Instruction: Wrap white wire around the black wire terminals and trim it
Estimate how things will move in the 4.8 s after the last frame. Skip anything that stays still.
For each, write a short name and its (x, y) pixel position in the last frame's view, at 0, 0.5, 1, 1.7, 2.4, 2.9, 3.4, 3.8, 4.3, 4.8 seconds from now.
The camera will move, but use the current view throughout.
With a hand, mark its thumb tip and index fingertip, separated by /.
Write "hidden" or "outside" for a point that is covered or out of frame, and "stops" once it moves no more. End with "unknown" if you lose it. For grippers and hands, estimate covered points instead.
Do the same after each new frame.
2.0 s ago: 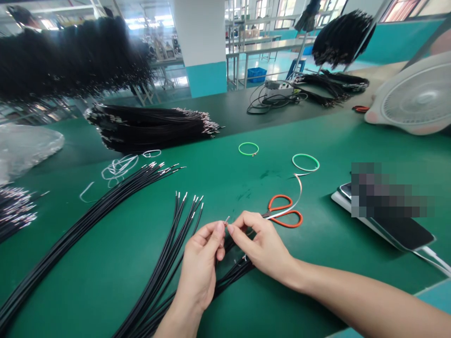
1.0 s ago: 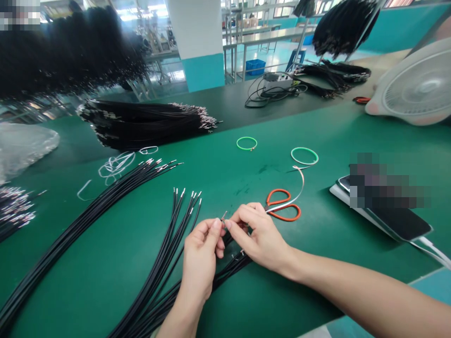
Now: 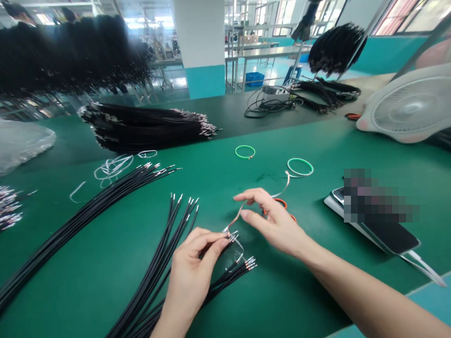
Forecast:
orange-handled scissors: (283, 206) (283, 206) (283, 206) (283, 206) (280, 213) (279, 215) (280, 240) (273, 242) (270, 243) (269, 224)
flat white wire: (240, 209) (249, 204) (248, 199) (248, 201) (243, 203) (250, 204) (256, 203) (257, 202) (257, 201) (254, 193)
black wire with metal terminal: (228, 239) (232, 244) (233, 245) (231, 242) (227, 232) (233, 234) (239, 241) (238, 245) (238, 246) (239, 242)
left hand: (225, 239)/(227, 237) (228, 249)/(236, 245) (228, 250)/(234, 245) (228, 245)/(233, 249) (229, 233)/(229, 229) (238, 238)/(235, 229) (242, 244)/(241, 234) (243, 248)/(244, 241) (243, 248)/(242, 243) (242, 247)/(240, 245)
right hand: (243, 212)/(236, 203) (230, 233)/(243, 243) (231, 232)/(243, 242) (233, 230)/(239, 243) (246, 216)/(242, 221) (281, 213)/(269, 209) (277, 252)/(270, 232) (267, 258)/(272, 236) (266, 251)/(272, 239) (272, 223)/(263, 217)

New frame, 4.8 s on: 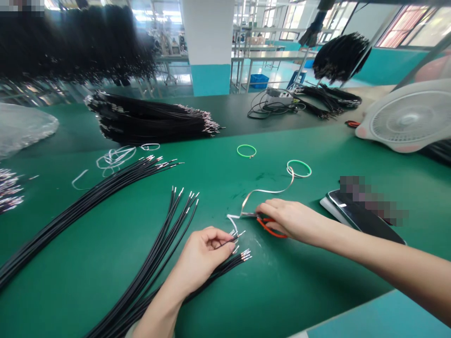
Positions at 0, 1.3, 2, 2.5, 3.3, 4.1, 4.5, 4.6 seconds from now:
orange-handled scissors: (265, 223) (274, 217) stops
flat white wire: (252, 192) (255, 188) (250, 193) (238, 217) (260, 206) (271, 212) (247, 235) (247, 236)
left hand: (237, 244)/(235, 241) (231, 241)/(232, 248) (224, 235)/(224, 234) (223, 235)/(232, 225) (225, 232)/(232, 229) (221, 233)/(220, 219) (190, 227)/(191, 228) (194, 226)/(196, 225)
right hand: (267, 222)/(259, 216) (237, 245)/(233, 237) (252, 209)/(239, 210) (239, 219)/(240, 220) (232, 233)/(238, 237) (231, 230)/(229, 230) (235, 220)/(237, 222) (233, 223)/(237, 225)

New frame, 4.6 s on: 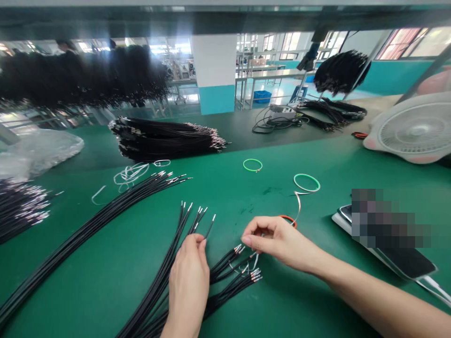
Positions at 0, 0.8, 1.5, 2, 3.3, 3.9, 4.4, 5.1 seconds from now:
flat white wire: (257, 253) (284, 229) stops
black wire with metal terminal: (209, 232) (227, 241) (229, 246) (230, 247) (225, 243) stops
left hand: (202, 241)/(203, 240) (223, 244)/(215, 235) (225, 251)/(223, 239) (227, 252)/(230, 241) (225, 238)/(225, 240) (227, 236)/(226, 245) (227, 237)/(226, 243) (226, 238)/(226, 248)
right hand: (242, 239)/(246, 241) (236, 243)/(235, 243) (232, 241)/(237, 249) (233, 239)/(238, 247) (229, 245)/(234, 253) stops

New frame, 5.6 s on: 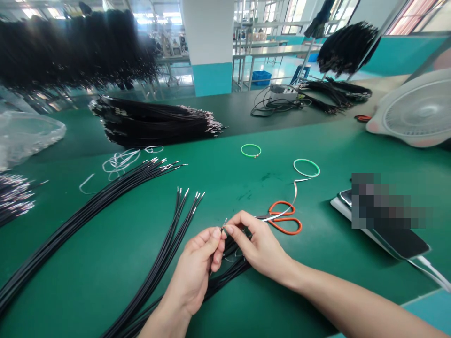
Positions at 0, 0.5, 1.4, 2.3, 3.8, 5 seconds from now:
orange-handled scissors: (280, 217) (280, 217) (280, 217) (280, 217) (276, 243) (279, 225)
flat white wire: (277, 215) (284, 212) (271, 209) (267, 205) (258, 205) (246, 194)
black wire with metal terminal: (222, 228) (232, 237) (233, 244) (235, 244) (240, 241) (244, 245)
left hand: (223, 226)/(225, 236) (228, 241)/(233, 240) (230, 254)/(236, 252) (232, 244)/(233, 263) (243, 243)/(242, 239) (244, 248)/(243, 247)
right hand: (228, 225)/(227, 231) (238, 221)/(247, 240) (231, 236)/(243, 243) (232, 232)/(243, 244) (267, 260)/(268, 236) (283, 223)/(268, 214)

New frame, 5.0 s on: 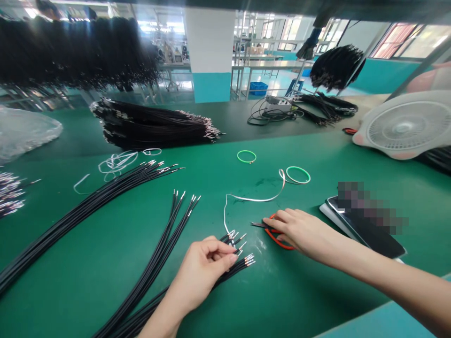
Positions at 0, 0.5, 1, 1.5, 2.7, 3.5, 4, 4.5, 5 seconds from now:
flat white wire: (244, 199) (244, 199) (244, 199) (231, 211) (278, 233) (275, 232) (269, 236) (272, 242) (270, 244)
black wire with metal terminal: hidden hidden hidden hidden hidden (202, 225) (211, 231) (215, 240) (214, 241)
left hand: (237, 254)/(237, 253) (237, 251)/(236, 257) (239, 255)/(247, 253) (215, 229)/(215, 215) (218, 233)/(223, 221) (199, 229)/(201, 229) (207, 237)/(210, 236) (210, 245)/(210, 238) (210, 248)/(212, 239)
right hand: (277, 229)/(263, 220) (238, 246)/(247, 251) (240, 222)/(238, 218) (234, 210)/(234, 213) (228, 229)/(226, 230) (211, 228)/(216, 228) (217, 236)/(214, 238) (216, 239)/(220, 246) (218, 236)/(221, 245)

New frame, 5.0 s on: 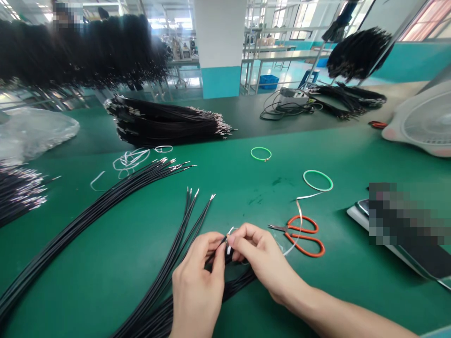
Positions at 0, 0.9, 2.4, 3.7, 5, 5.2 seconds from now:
flat white wire: (291, 249) (288, 248) (287, 243) (283, 242) (286, 243) (286, 245)
black wire with metal terminal: (225, 239) (225, 237) (213, 226) (213, 234) stops
left hand: (221, 246)/(222, 238) (220, 246)/(228, 232) (213, 227)/(213, 223) (214, 233)/(212, 236) (215, 238)/(208, 228) (213, 238)/(203, 228)
right hand: (229, 234)/(232, 244) (228, 233)/(232, 241) (228, 231)/(226, 234) (216, 240)/(217, 248) (221, 238)/(223, 246) (219, 237)/(226, 247)

